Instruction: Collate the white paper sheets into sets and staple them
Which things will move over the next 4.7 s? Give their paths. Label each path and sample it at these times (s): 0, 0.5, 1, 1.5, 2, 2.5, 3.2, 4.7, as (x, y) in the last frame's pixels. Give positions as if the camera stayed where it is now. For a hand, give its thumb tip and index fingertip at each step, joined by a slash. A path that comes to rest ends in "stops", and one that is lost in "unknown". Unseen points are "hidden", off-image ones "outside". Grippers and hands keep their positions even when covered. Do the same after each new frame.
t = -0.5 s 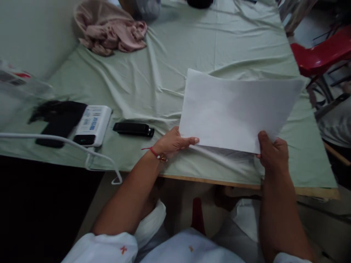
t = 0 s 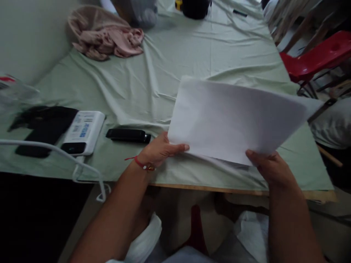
stack of white paper sheets: (233, 121) (232, 115) (221, 124) (212, 121) (215, 116) (203, 122) (198, 121) (224, 124)
black stapler: (128, 135) (128, 135) (128, 135) (128, 135) (128, 135) (137, 135) (139, 135) (130, 135)
left hand: (196, 149)/(186, 143) (196, 130)/(182, 143) (189, 122)/(173, 142) (172, 121)/(162, 133) (153, 123)/(146, 130) (134, 126)/(139, 124) (146, 133)/(151, 132) (189, 133)/(176, 142)
right hand: (244, 149)/(249, 151) (247, 149)/(254, 152) (240, 146)/(247, 146) (227, 146)/(241, 144) (224, 145)/(238, 142) (216, 144)/(226, 143) (211, 144)/(222, 141) (246, 137)/(256, 138)

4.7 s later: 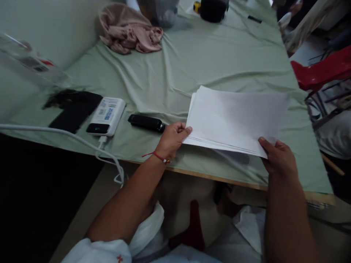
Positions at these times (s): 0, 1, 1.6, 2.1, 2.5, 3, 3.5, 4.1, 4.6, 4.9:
stack of white paper sheets: (233, 121) (252, 120) (253, 123) (245, 125) (242, 123) (246, 115) (242, 123) (233, 131) stops
left hand: (201, 125)/(187, 133) (207, 129)/(195, 135) (210, 137)/(202, 129) (204, 133)/(196, 136) (197, 136)/(193, 130) (196, 134)/(186, 127) (191, 134)/(192, 132) (204, 132)/(192, 136) (209, 144)/(190, 140) (201, 145)/(187, 141)
right hand: (252, 136)/(262, 137) (267, 138)/(276, 144) (271, 141)/(279, 145) (266, 138)/(275, 140) (260, 137)/(271, 141) (260, 138)/(273, 142) (255, 141)/(263, 141) (254, 143)/(262, 143) (260, 144)/(264, 146) (257, 143)/(264, 145)

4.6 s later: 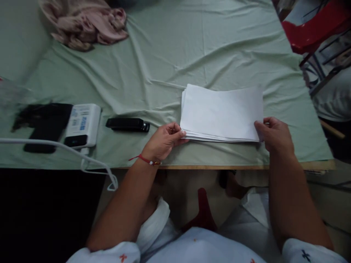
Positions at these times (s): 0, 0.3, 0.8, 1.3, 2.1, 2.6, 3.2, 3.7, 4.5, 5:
stack of white paper sheets: (222, 115) (220, 115) (220, 115) (220, 115) (221, 115) (218, 117) (230, 84) (225, 104) (220, 100) (224, 95)
left hand: (196, 135)/(178, 134) (191, 136)/(176, 136) (183, 137)/(172, 125) (183, 137)/(173, 128) (193, 128)/(176, 130) (192, 136)/(184, 128) (193, 112)/(181, 102) unknown
right hand: (254, 123)/(258, 124) (251, 123)/(258, 123) (252, 124)/(257, 124) (248, 121)/(259, 123) (250, 123)/(259, 124) (245, 119)/(252, 119) (255, 117)/(262, 113) (241, 121)/(251, 112) (244, 117)/(244, 119) (249, 112)/(251, 113)

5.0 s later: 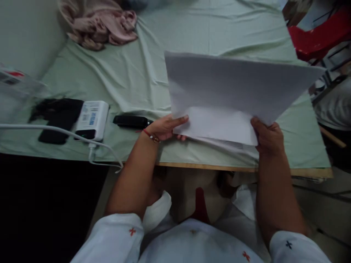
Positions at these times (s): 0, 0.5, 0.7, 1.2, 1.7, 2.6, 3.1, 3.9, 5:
stack of white paper sheets: (225, 99) (223, 101) (224, 93) (224, 100) (221, 98) (213, 93) (212, 101) (203, 104) (195, 108)
left hand: (195, 119)/(190, 123) (193, 130)/(180, 129) (194, 127)/(183, 124) (192, 122)/(177, 127) (186, 115)/(179, 121) (183, 122)/(171, 118) (186, 125)/(171, 130) (117, 106)/(125, 116) (149, 124)/(147, 122)
right hand: (249, 117)/(250, 118) (239, 126)/(244, 122) (243, 126)/(250, 122) (240, 124)/(248, 127) (236, 123)/(243, 125) (230, 124)/(238, 132) (230, 130)/(244, 136) (217, 130)/(233, 133) (208, 127)/(219, 131)

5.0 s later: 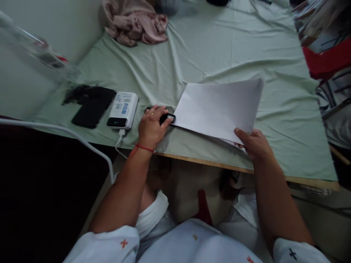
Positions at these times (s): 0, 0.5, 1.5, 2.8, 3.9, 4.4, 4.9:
stack of white paper sheets: (218, 110) (234, 106) (247, 117) (239, 111) (256, 105) (260, 103) (260, 107)
left hand: (172, 119)/(171, 117) (177, 101)/(179, 106) (222, 120)/(209, 126) (217, 107)/(199, 123) (216, 109)/(200, 119) (215, 112)/(201, 117) (216, 107)/(203, 109)
right hand: (230, 128)/(238, 133) (249, 128)/(257, 128) (267, 129)/(271, 129) (270, 126)/(267, 131) (268, 125)/(271, 131) (270, 126)/(274, 131) unknown

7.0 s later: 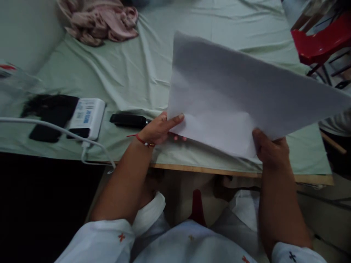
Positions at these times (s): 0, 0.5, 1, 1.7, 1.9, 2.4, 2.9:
stack of white paper sheets: (233, 99) (229, 99) (210, 97) (203, 106) (198, 108) (197, 108) (195, 111)
left hand: (191, 118)/(182, 123) (191, 127)/(174, 130) (178, 128)/(165, 127) (125, 110)/(128, 110) (136, 118)/(141, 114) (142, 122)/(148, 119) (147, 122)/(153, 117)
right hand: (251, 128)/(258, 122) (247, 130)/(249, 131) (229, 141)/(241, 148) (217, 139)/(234, 141) (212, 139)/(229, 141) (208, 137)/(225, 140) (212, 128)/(220, 130)

